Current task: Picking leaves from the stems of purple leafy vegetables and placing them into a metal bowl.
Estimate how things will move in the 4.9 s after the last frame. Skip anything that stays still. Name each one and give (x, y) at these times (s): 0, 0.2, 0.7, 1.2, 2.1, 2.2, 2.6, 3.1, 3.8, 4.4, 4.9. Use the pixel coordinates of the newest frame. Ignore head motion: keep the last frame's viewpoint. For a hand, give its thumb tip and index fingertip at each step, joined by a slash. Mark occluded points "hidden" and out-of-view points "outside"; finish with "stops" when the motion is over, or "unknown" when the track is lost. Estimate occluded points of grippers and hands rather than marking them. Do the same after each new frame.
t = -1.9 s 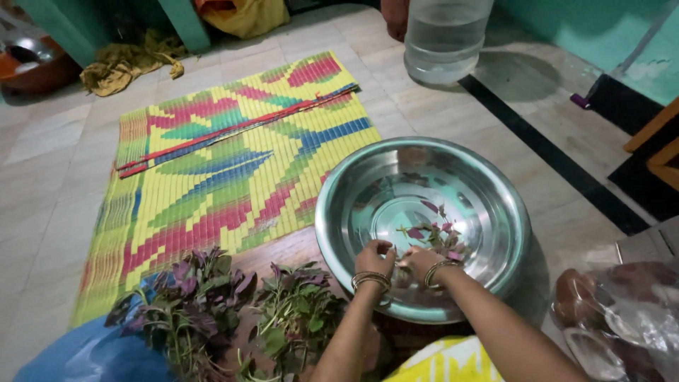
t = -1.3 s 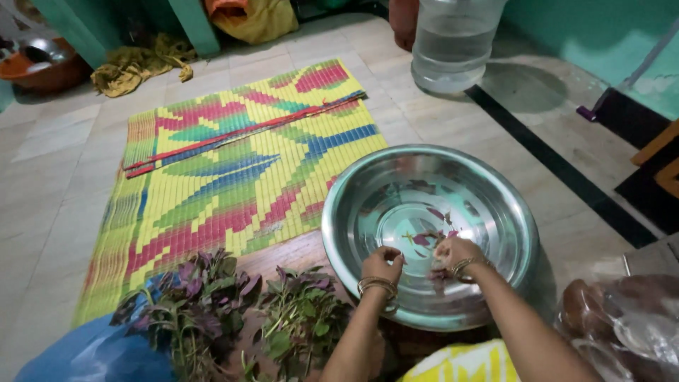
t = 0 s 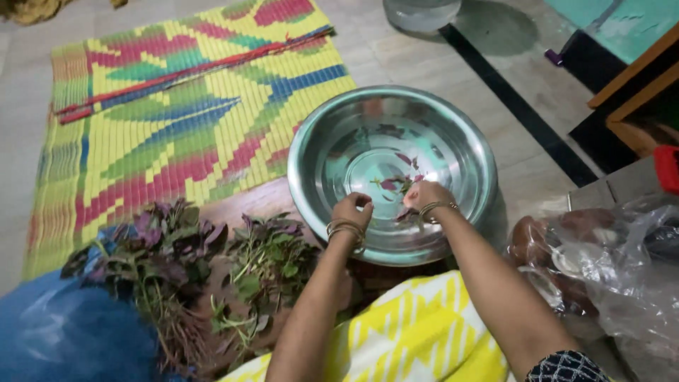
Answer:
left hand: (371, 204)/(366, 200) (371, 205)/(367, 200) (376, 203)/(372, 198) (377, 208)/(377, 199) (379, 211)/(378, 204) (379, 211)/(378, 204) (381, 212)/(381, 205) (382, 212)/(381, 205) (374, 210)/(378, 205) (376, 209)/(375, 209) (365, 205)/(349, 180)
right hand: (405, 201)/(407, 198) (409, 193)/(405, 189) (417, 210)/(408, 203) (388, 205)/(381, 201) (407, 212)/(401, 208) (405, 210)/(399, 207) (401, 216)/(401, 209) (399, 224)/(398, 214) (386, 201)/(382, 191) (384, 206)/(385, 203) (412, 196)/(401, 182)

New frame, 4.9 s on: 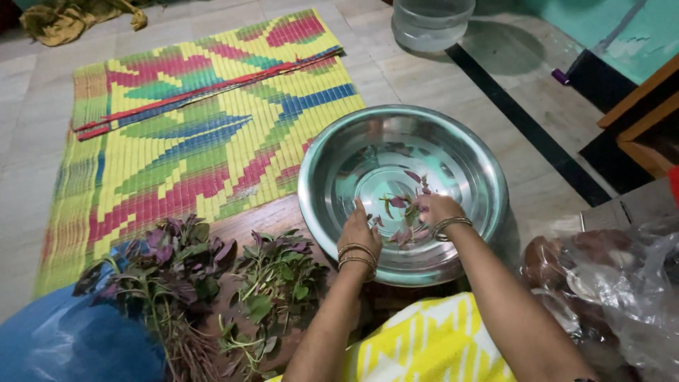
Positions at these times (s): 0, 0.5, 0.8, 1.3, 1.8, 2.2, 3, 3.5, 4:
left hand: (375, 228)/(359, 202) (382, 238)/(379, 224) (391, 239)/(388, 229) (385, 233)/(384, 231) (386, 238)/(386, 237) (392, 248)/(390, 225) (278, 296)/(271, 292) (295, 303)/(287, 286) (333, 276)/(322, 264)
right hand: (422, 218)/(411, 204) (417, 235)/(416, 236) (398, 232)/(396, 227) (391, 227)/(390, 224) (390, 227)/(389, 224) (421, 194)/(423, 180) (397, 208)/(398, 195) (408, 230)/(404, 214) (405, 234)/(400, 236)

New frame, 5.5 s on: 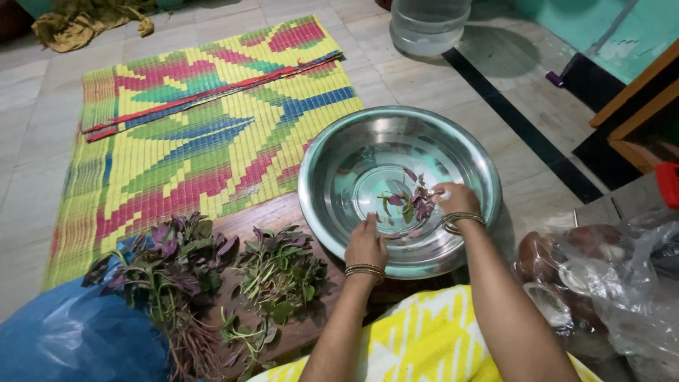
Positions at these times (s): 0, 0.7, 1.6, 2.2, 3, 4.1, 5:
loose purple leaves: (414, 204) (414, 204) (412, 198) (426, 190) (419, 193) (417, 199) (403, 204)
left hand: (384, 239)/(370, 213) (378, 237)/(377, 229) (380, 243)/(380, 233) (407, 230)/(408, 212) (405, 216)/(406, 211) (402, 225)/(402, 213) (379, 200)/(377, 193)
right hand: (432, 199)/(434, 191) (403, 212)/(404, 204) (421, 201)/(419, 200) (426, 213)/(421, 208) (419, 212)/(422, 216) (440, 195)/(434, 184) (407, 203)/(408, 183)

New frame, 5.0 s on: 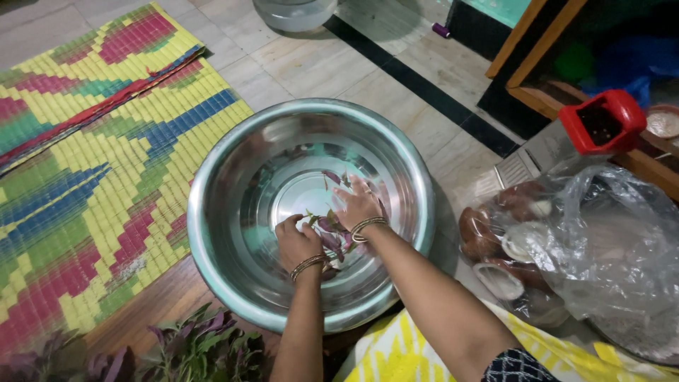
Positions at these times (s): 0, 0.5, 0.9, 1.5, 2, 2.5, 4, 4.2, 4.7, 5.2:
loose purple leaves: (331, 233) (333, 234) (333, 242) (329, 239) (329, 252) (341, 251) stops
small bunch of green leafy stems: (204, 348) (204, 348) (204, 348) (204, 348) (204, 348) (204, 348) (204, 348) (204, 348) (215, 339) (213, 341)
left hand: (306, 224)/(301, 216) (296, 234)/(294, 226) (309, 240)/(305, 224) (319, 224)/(318, 221) (311, 220)/(310, 216) (312, 213)/(313, 210) (282, 286)/(273, 289) (265, 336)/(254, 345) (258, 363)/(235, 355) (237, 358)/(230, 352)
right hand: (338, 213)/(333, 189) (342, 215)/(333, 214) (346, 230)/(345, 211) (345, 212)/(344, 205) (323, 233)/(324, 225) (341, 195)/(333, 191) (341, 203)/(339, 193) (335, 219)/(333, 213) (280, 311)/(278, 302) (276, 345)/(271, 333)

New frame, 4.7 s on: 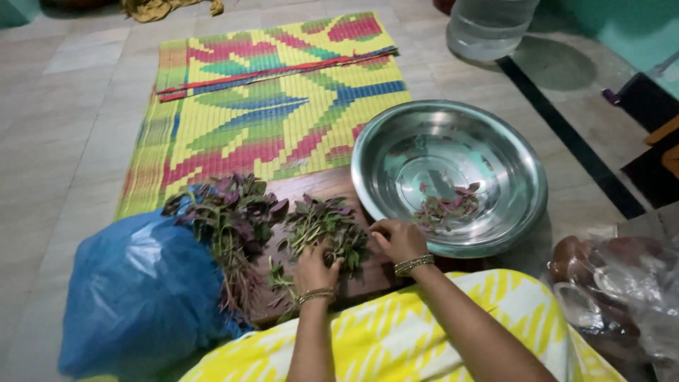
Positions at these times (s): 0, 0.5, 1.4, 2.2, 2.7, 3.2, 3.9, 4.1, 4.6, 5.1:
small bunch of green leafy stems: (324, 230) (322, 230) (319, 229) (317, 216) (317, 216) (317, 216) (330, 221) (324, 218) (333, 223) (326, 221)
sprig with a broad green leaf: hidden hidden hidden (332, 259) (333, 220) (337, 228) hidden hidden hidden hidden
left hand: (342, 262)/(328, 250) (332, 250)/(326, 246) (298, 246)/(300, 233) (324, 252)/(328, 241) (324, 219)/(325, 217) (328, 230)/(329, 226) (327, 230)/(323, 228) (329, 232)/(323, 230) (326, 234)/(322, 233) (332, 232)/(328, 225)
right hand: (374, 234)/(374, 228) (360, 256)/(359, 248) (353, 261)/(339, 245) (343, 243)/(339, 243) (333, 213)/(330, 209) (336, 224)/(339, 215) (371, 198)/(370, 195) (342, 220)/(341, 214) (407, 181)/(407, 180) (344, 231)/(343, 191)

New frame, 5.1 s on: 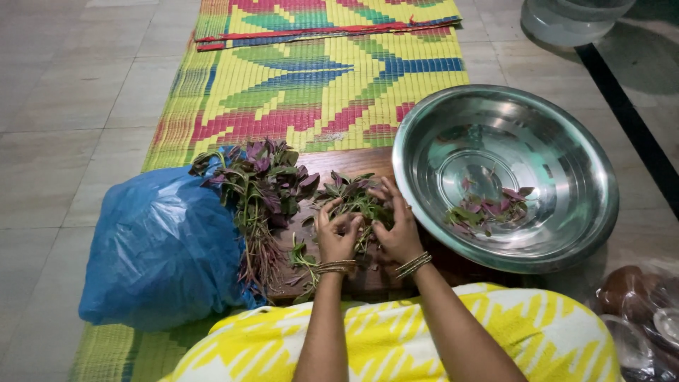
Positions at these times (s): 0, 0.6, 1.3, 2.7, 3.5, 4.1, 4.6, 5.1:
loose purple leaves: (489, 211) (489, 211) (489, 211) (489, 211) (489, 211) (490, 204) (501, 199) (501, 199)
small green leaf sprig: hidden (363, 208) (363, 209) (494, 176) (470, 172) hidden hidden hidden
left hand: (362, 219)/(358, 211) (350, 214)/(353, 211) (355, 214)/(357, 208) (487, 183)/(482, 179) (456, 165)/(449, 167) (470, 181)/(463, 184) (494, 180)/(488, 181) (497, 178)/(490, 178)
right hand: (375, 220)/(382, 179) (365, 221)/(367, 213) (390, 202)/(392, 190) (497, 178)/(495, 175) (518, 212)/(534, 199) (510, 217)/(524, 210) (503, 186)/(504, 174) (504, 177)/(505, 178)

